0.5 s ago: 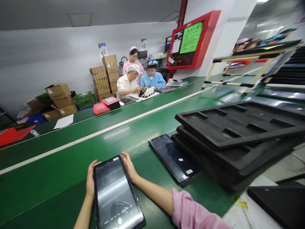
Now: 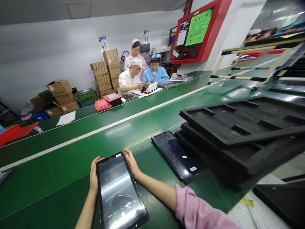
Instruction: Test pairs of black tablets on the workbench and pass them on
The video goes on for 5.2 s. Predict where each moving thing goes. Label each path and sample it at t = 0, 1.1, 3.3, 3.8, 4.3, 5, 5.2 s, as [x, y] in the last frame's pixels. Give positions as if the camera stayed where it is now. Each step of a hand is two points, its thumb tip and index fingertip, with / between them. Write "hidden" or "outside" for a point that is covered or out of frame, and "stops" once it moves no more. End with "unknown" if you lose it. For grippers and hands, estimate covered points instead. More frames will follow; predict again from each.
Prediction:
stack of black tablets: [120, 193] [125, 184] [124, 180] [121, 183] [120, 185] [118, 185] [115, 174]

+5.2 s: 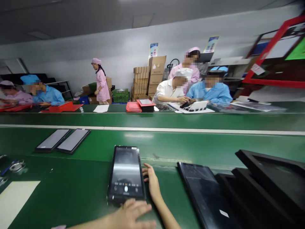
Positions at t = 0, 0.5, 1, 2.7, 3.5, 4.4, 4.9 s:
stack of black tablets: [126, 173] [124, 140] [152, 149] stops
black tablet: [74, 141] [74, 141] [79, 140] [130, 190] [137, 201] [150, 216] [150, 216]
black tablet: [53, 140] [53, 140] [53, 140] [68, 139] [77, 136] [104, 193] [105, 194]
left hand: [141, 227]/[150, 225] [132, 157]/[128, 147] [69, 144]/[73, 141] [56, 148]/[64, 141] [78, 145]/[79, 144] outside [97, 163]/[99, 158]
right hand: [149, 167]/[143, 165] [144, 168]/[141, 165] [141, 169]/[140, 167] [139, 170]/[135, 180] [151, 188]/[142, 192] [202, 211]/[187, 198] outside/[133, 225]

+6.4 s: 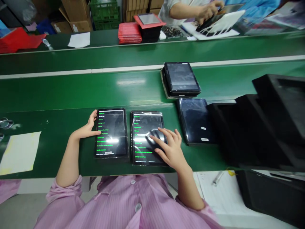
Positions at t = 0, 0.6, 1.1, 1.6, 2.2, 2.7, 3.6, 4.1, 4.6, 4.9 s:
left hand: [101, 133]/[97, 110] [102, 127]/[95, 110] [120, 117]/[121, 109] [119, 122]/[122, 111] [115, 122]/[114, 110] [127, 105]/[127, 106] [126, 121]/[128, 112] [121, 115]/[124, 109] [118, 110]/[122, 99] [115, 127]/[124, 106]
right hand: [155, 148]/[150, 137] [173, 114]/[160, 106] [166, 113]/[156, 111] [161, 115]/[153, 114] [164, 114]/[154, 116] [168, 113]/[156, 116] [165, 108]/[160, 117] [175, 106]/[161, 110] [165, 112]/[156, 112] [151, 125]/[157, 104]

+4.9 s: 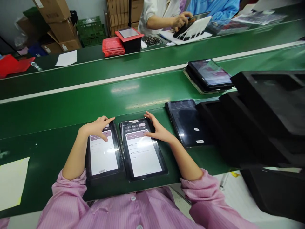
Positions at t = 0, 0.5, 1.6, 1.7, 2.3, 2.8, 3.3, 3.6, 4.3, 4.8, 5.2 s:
left hand: [107, 141]/[114, 118] [106, 120]/[112, 114] [108, 141]/[116, 132] [107, 141]/[116, 132] [107, 141]/[115, 129] [110, 141]/[118, 125] [111, 136]/[112, 117] [121, 137]/[128, 119] [119, 126]/[119, 113] [98, 137]/[99, 126] [95, 137]/[96, 126]
right hand: [143, 134]/[146, 112] [149, 120]/[149, 110] [152, 138]/[154, 132] [152, 138]/[154, 132] [152, 137]/[152, 128] [152, 136]/[152, 126] [154, 115]/[149, 118] [155, 117]/[146, 117] [158, 116]/[147, 114] stops

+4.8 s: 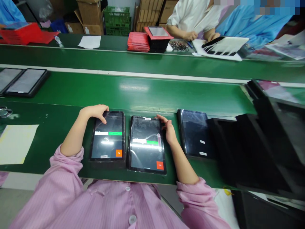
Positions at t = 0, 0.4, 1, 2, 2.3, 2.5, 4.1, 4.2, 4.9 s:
black tablet: [147, 144] [147, 144] [147, 144] [147, 144] [147, 144] [147, 144] [144, 158] [131, 163] [107, 143]
black tablet: [108, 136] [107, 135] [108, 139] [107, 142] [107, 142] [107, 142] [107, 142] [107, 142] [124, 142]
left hand: [106, 124]/[108, 114] [104, 122]/[106, 112] [104, 125]/[106, 116] [105, 126]/[107, 97] [91, 160]/[108, 132] [96, 152]/[104, 124] [132, 186]/[130, 144] [120, 196]/[122, 155] [79, 144]/[89, 133]
right hand: [169, 120]/[157, 115] [170, 119]/[157, 115] [170, 118]/[158, 114] [169, 140]/[155, 126] [138, 184]/[130, 165] [156, 162]/[149, 144] unknown

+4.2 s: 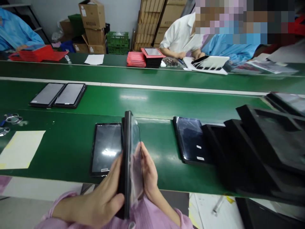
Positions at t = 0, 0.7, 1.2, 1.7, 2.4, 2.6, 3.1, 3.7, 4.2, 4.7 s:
black tablet: [132, 164] [109, 147] [136, 129] [145, 100] [150, 99] [150, 98] [153, 100] [163, 98] [164, 98] [167, 97]
black tablet: [108, 149] [124, 148] [136, 148] [144, 113] [146, 112] [146, 111] [148, 113] [157, 110] [159, 111] [160, 110]
black tablet: [71, 95] [71, 95] [71, 95] [71, 95] [71, 95] [71, 95] [71, 95] [103, 94] [107, 96] [107, 96]
black tablet: [48, 94] [48, 94] [48, 94] [48, 94] [65, 91] [67, 90] [73, 92] [80, 92] [83, 92] [88, 93]
left hand: [122, 191]/[124, 155] [84, 148]/[92, 138] [117, 123]/[121, 118] [113, 106]/[116, 105] [79, 92]/[75, 91] [80, 92]/[76, 88] [79, 96]/[77, 92] [93, 106]/[90, 102] [89, 105]/[88, 102] [88, 105]/[86, 102]
right hand: [146, 156]/[143, 143] [134, 151]/[132, 143] [142, 151]/[135, 150] [146, 116]/[144, 115] [145, 117]/[146, 116] [144, 117]/[143, 117] [138, 119]/[140, 114] [152, 115]/[157, 112] [142, 121]/[145, 116] [153, 114]/[161, 111]

